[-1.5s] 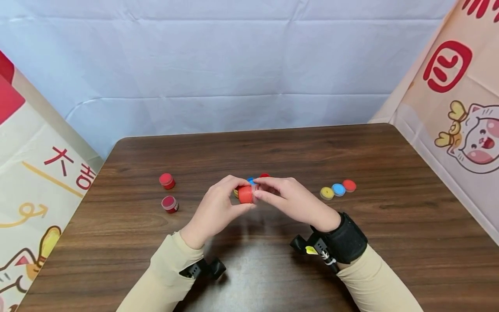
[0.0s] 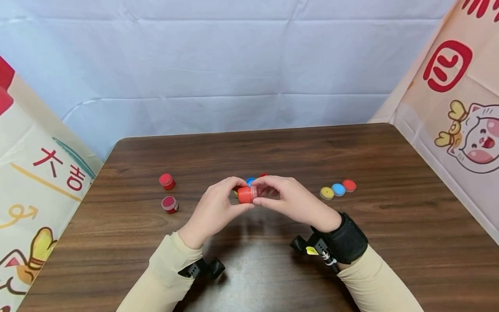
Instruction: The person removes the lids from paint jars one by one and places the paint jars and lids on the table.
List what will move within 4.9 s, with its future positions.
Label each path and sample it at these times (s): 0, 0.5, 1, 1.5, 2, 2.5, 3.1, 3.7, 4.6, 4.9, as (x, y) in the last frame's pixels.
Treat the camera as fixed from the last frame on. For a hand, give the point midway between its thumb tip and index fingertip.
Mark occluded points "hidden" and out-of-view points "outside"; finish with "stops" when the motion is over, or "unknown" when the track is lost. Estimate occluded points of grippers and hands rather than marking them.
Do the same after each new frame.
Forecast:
left hand: (256, 197) (258, 197) (258, 199) (259, 199) (259, 200) (259, 201) (263, 206) (263, 203) (255, 197) (256, 199)
right hand: (258, 196) (258, 194) (258, 197) (258, 195) (259, 197) (259, 197) (260, 206) (261, 198) stops

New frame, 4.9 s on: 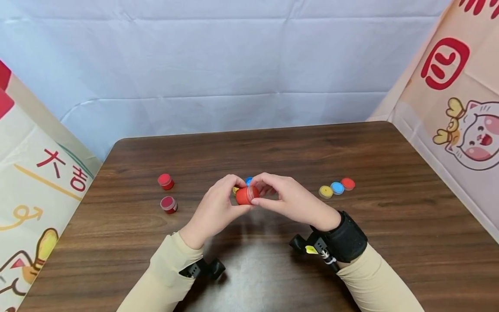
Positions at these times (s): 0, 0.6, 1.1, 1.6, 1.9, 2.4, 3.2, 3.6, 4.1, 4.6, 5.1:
orange-red paint jar: (243, 196) (245, 200) (236, 206) (234, 208) (234, 208) (232, 208) (230, 203) stops
orange-red jar lid: (253, 193) (255, 198) (262, 198) (307, 192) (327, 192) (326, 197) (325, 204) stops
dark red paint jar: (168, 205) (168, 205) (168, 205) (168, 205) (168, 205) (168, 205) (168, 205) (168, 205) (168, 208) (170, 206) (184, 185)
left hand: (255, 198) (259, 204) (245, 207) (243, 209) (242, 210) (241, 208) (240, 203) (232, 197) (177, 201) (172, 206) (194, 187)
right hand: (257, 197) (259, 205) (266, 202) (310, 193) (332, 195) (332, 203) (317, 187) (304, 188) (298, 190) (295, 193) (285, 193)

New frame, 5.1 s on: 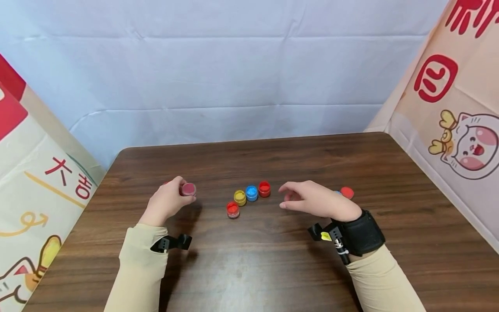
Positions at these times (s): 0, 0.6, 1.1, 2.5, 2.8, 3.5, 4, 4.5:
dark red paint jar: (188, 191) (246, 195) (253, 200) (257, 199) (258, 199) (256, 200) (256, 200) (253, 196)
left hand: (197, 194) (255, 198) (261, 201) (266, 203) (267, 203) (265, 203) (264, 203) (260, 199)
right hand: (286, 200) (266, 197) (259, 202) (263, 202) (263, 203) (261, 204) (261, 207) (260, 199)

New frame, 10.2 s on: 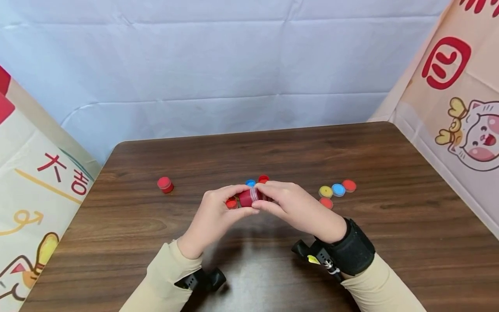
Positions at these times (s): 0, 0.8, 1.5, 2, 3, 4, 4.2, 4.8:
right hand: (260, 205) (256, 198) (258, 190) (255, 192) (257, 193) (259, 191) (259, 193) (258, 195)

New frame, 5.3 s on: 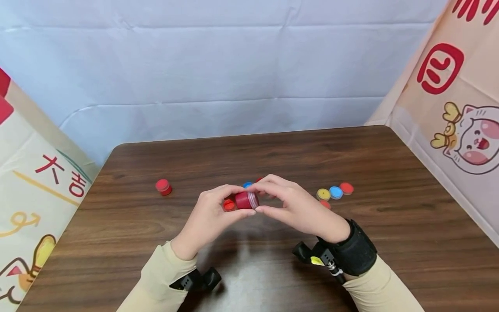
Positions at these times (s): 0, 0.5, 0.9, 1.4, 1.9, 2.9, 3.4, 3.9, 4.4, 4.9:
right hand: (257, 203) (258, 203) (262, 195) (266, 200) (268, 206) (258, 204) (254, 206) (255, 195) (258, 203) (261, 192)

